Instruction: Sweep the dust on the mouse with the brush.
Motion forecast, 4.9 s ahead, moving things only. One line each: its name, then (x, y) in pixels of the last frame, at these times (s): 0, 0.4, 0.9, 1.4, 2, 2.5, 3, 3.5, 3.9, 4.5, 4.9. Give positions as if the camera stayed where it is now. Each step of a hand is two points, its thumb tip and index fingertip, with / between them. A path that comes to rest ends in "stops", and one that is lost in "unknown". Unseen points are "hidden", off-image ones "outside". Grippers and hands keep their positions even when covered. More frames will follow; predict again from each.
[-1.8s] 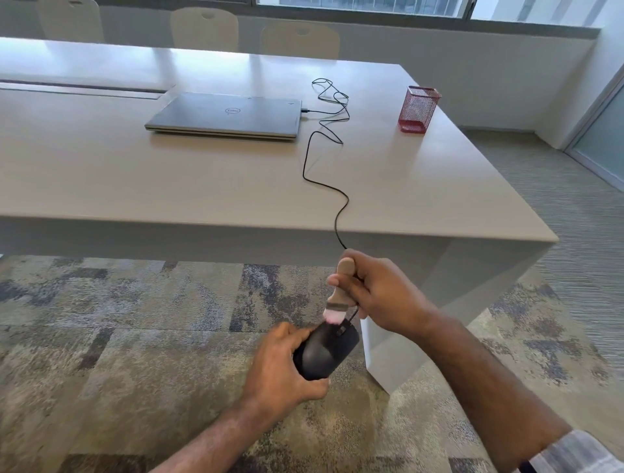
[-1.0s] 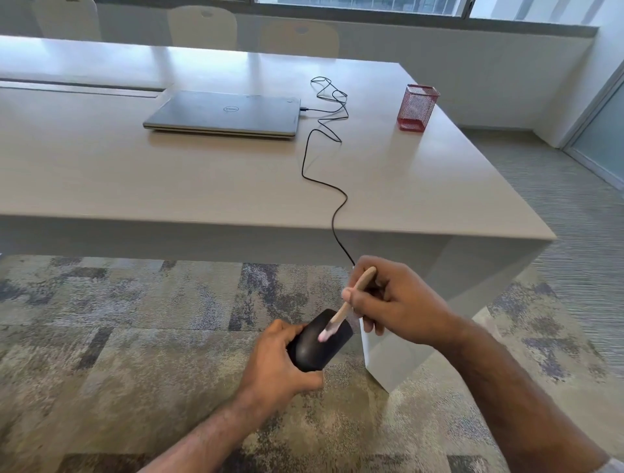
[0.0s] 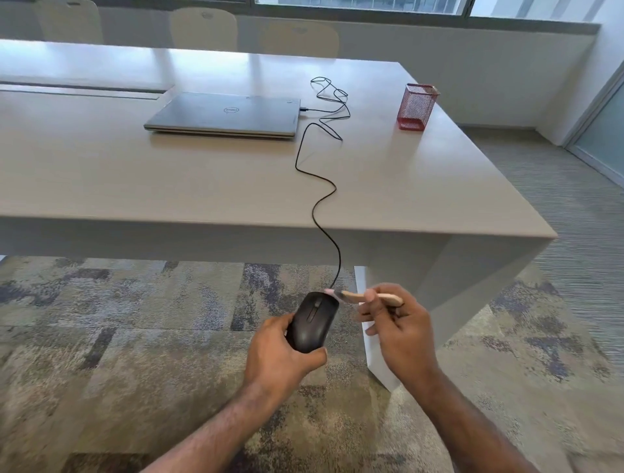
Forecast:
black wired mouse: (312, 322) (304, 318) (312, 318) (313, 321) (318, 320) (326, 323) (333, 324) (339, 324) (336, 332) (322, 322) (319, 306)
wooden brush with pink bristles: (362, 297) (368, 304) (376, 289) (375, 288) (350, 300) (353, 298) (356, 296) (361, 297) (357, 301) (374, 299) (342, 327)
left hand: (328, 355)/(308, 329) (316, 343)/(299, 323) (320, 351)/(305, 324) (323, 355)/(306, 329) (338, 350)/(309, 317) (311, 307)/(311, 323) (318, 309)/(314, 296) (325, 370)/(333, 286) (318, 337)/(354, 301) (304, 323)/(337, 297) (304, 317)/(330, 292)
right hand: (369, 292)/(365, 294) (382, 296)/(371, 294) (389, 279)/(378, 282) (386, 277)/(378, 280) (348, 303)/(344, 291) (340, 312)/(347, 299) (345, 314)/(352, 298) (353, 311)/(357, 294) (348, 317)/(348, 298) (374, 299)/(375, 299) (336, 330)/(344, 336)

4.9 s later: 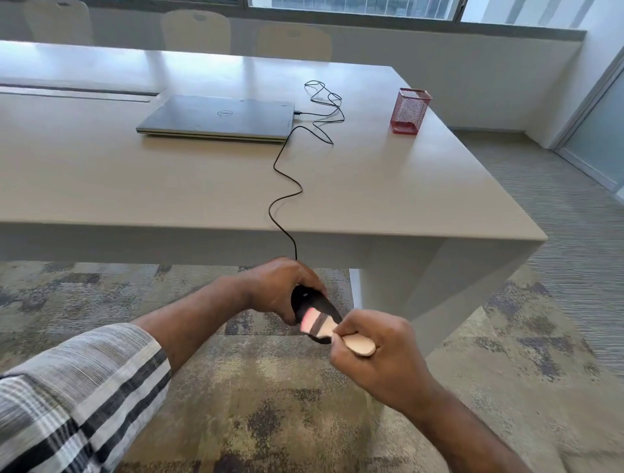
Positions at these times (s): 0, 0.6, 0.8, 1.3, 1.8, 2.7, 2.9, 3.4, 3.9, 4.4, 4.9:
black wired mouse: (314, 311) (317, 308) (315, 303) (317, 301) (311, 297) (306, 306) (307, 307) (309, 313) (306, 311) (325, 328) (330, 323)
wooden brush with pink bristles: (337, 333) (331, 348) (342, 344) (345, 332) (359, 311) (359, 292) (358, 296) (377, 289) (368, 328) (350, 319) (362, 322)
left hand: (299, 322)/(325, 296) (298, 322)/(321, 288) (294, 317)/(319, 286) (299, 316)/(321, 287) (293, 310)/(317, 281) (286, 309)/(317, 291) (289, 305)/(321, 288) (292, 307)/(324, 291) (286, 306)/(320, 289) (312, 318)/(345, 302) (297, 299)/(295, 306)
right hand: (331, 336)/(339, 342) (326, 352)/(331, 352) (336, 345)/(340, 347) (343, 336)/(350, 340) (353, 310)/(360, 315) (360, 290)/(361, 287) (362, 292)/(364, 294) (382, 287)/(386, 286) (372, 318)/(376, 321) (329, 316)/(340, 314) (334, 320)/(347, 315)

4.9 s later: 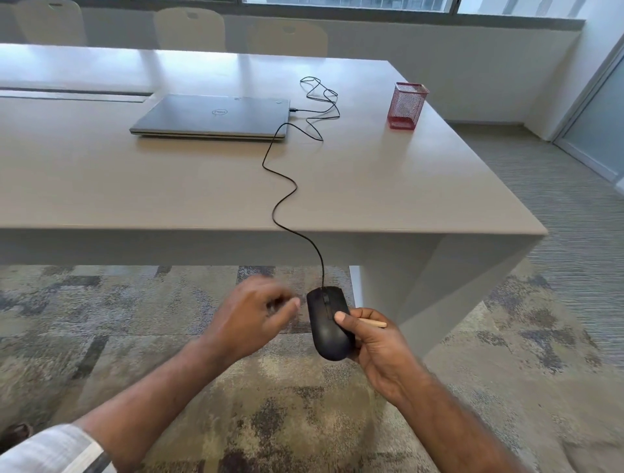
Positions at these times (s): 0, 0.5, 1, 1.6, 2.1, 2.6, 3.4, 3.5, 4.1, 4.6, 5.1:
black wired mouse: (330, 323) (325, 327) (328, 328) (325, 332) (330, 341) (332, 349) (324, 334) (322, 334) (323, 335) (319, 316) (317, 245)
wooden brush with pink bristles: (362, 321) (358, 326) (362, 330) (377, 302) (347, 288) (320, 305) (353, 286) (369, 273) (373, 283) (384, 273) (358, 236)
left hand: (296, 299)/(294, 307) (329, 378)/(297, 287) (340, 377)/(318, 293) (333, 376)/(319, 293) (335, 388)/(323, 302) (335, 391)/(320, 302) (329, 379)/(314, 295) (328, 379)/(313, 296) (325, 380)/(314, 294) (323, 363)/(309, 275) (326, 292)/(308, 208)
right hand: (333, 320)/(346, 314) (329, 323)/(341, 319) (335, 322)/(343, 319) (375, 302)/(372, 299) (347, 266)/(352, 287) (311, 280)/(326, 301) (357, 273)/(352, 279) (374, 264)/(368, 266) (384, 274)/(373, 273) (384, 276)/(386, 269) (355, 246)/(354, 218)

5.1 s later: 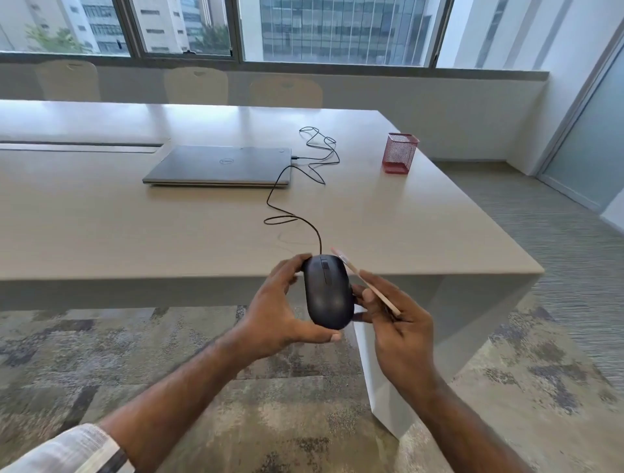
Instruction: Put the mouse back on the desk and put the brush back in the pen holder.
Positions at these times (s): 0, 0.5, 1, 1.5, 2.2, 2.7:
black wired mouse: (328, 292) (321, 241) (340, 212) (347, 209) (347, 215) (347, 215)
wooden brush with pink bristles: (369, 284) (350, 230) (365, 200) (370, 196) (389, 180) (416, 124)
left hand: (340, 340)/(318, 257) (322, 279)/(309, 211) (343, 240)/(327, 192) (357, 229)/(338, 195) (332, 194)/(313, 175) (320, 200)/(295, 183)
right hand: (366, 293)/(364, 267) (346, 237)/(341, 214) (360, 207)/(355, 185) (367, 201)/(359, 185) (383, 184)/(380, 175) (411, 122)/(415, 125)

